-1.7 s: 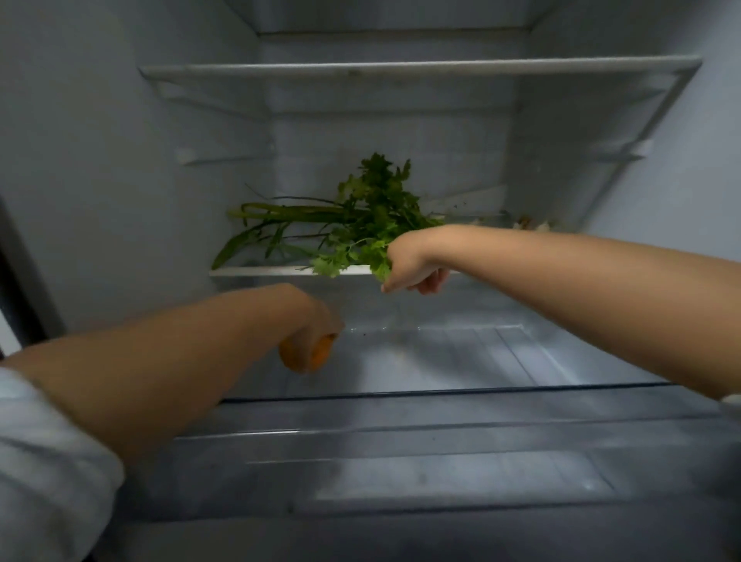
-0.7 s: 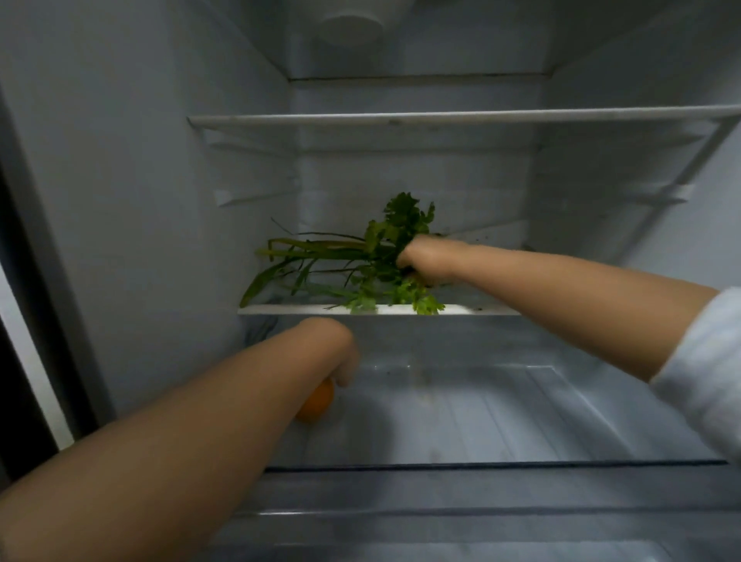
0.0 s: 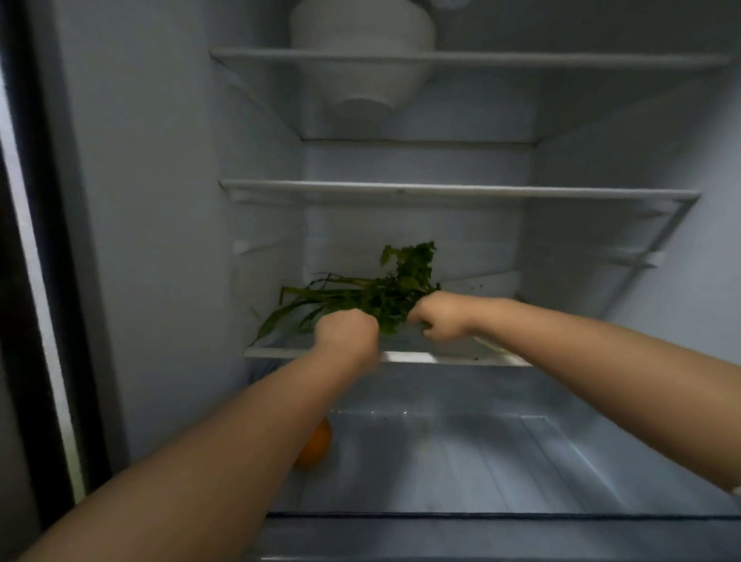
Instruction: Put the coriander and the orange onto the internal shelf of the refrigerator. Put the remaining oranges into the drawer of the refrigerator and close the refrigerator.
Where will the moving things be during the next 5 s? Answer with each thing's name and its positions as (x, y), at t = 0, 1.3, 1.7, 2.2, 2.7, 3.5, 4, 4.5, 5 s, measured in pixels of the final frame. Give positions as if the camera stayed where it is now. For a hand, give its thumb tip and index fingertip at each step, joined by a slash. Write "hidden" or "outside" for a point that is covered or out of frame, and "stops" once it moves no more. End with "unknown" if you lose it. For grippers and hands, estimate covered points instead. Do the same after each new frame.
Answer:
bunch of coriander: (403, 290) (390, 315) stops

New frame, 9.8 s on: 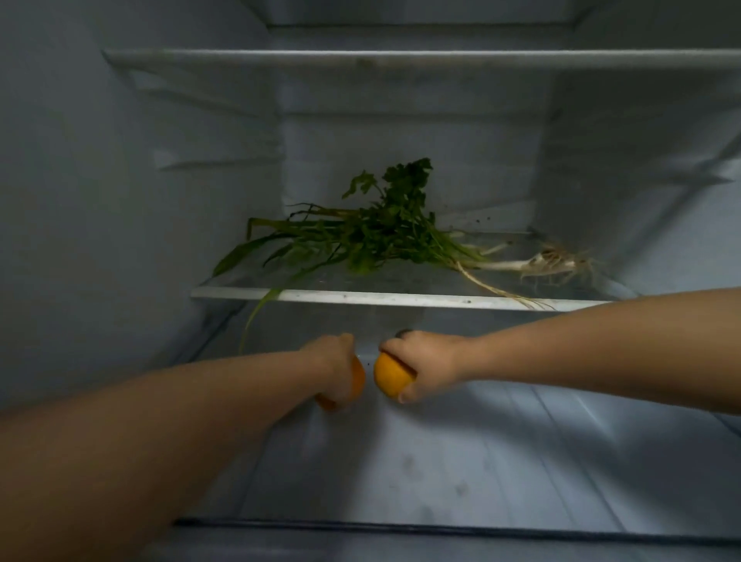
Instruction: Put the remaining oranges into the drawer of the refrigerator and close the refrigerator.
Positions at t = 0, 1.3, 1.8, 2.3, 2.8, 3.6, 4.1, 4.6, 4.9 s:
yellowish orange: (397, 372) (396, 390) stops

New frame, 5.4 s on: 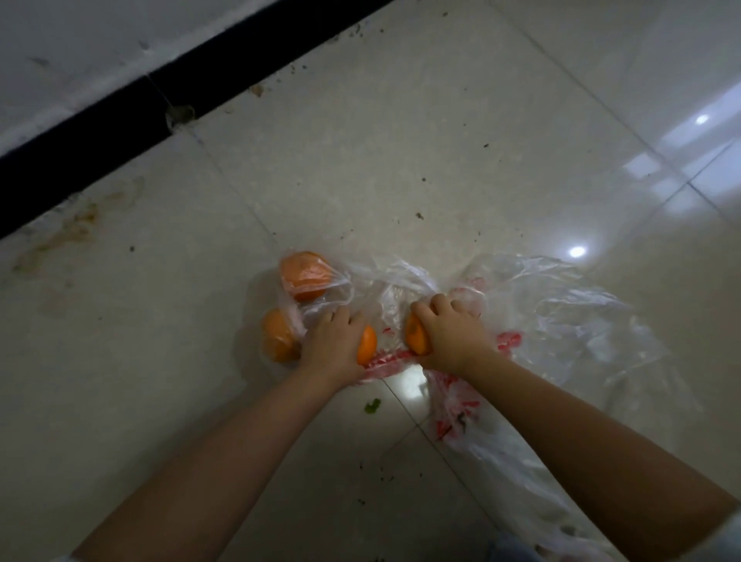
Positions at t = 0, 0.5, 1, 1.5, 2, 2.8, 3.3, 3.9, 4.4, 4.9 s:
orange: (360, 344) (386, 171) hidden hidden hidden hidden hidden hidden hidden hidden
orange: (421, 331) (583, 143) hidden hidden hidden hidden hidden hidden hidden hidden
left hand: (375, 365)/(368, 305) (390, 228)/(370, 89) unknown
right hand: (411, 357)/(409, 300) (527, 245)/(564, 78) unknown

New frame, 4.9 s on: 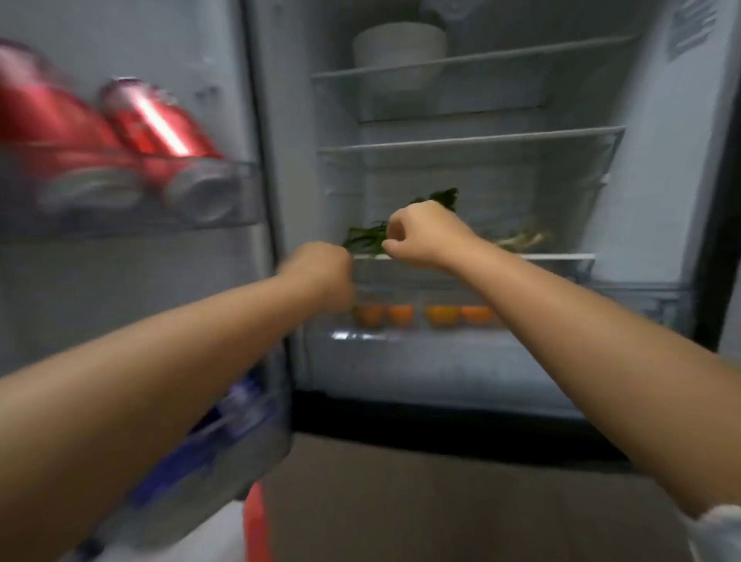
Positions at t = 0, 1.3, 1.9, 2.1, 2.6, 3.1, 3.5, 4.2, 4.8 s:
right hand: (383, 240)/(388, 243) outside outside outside outside outside outside outside outside

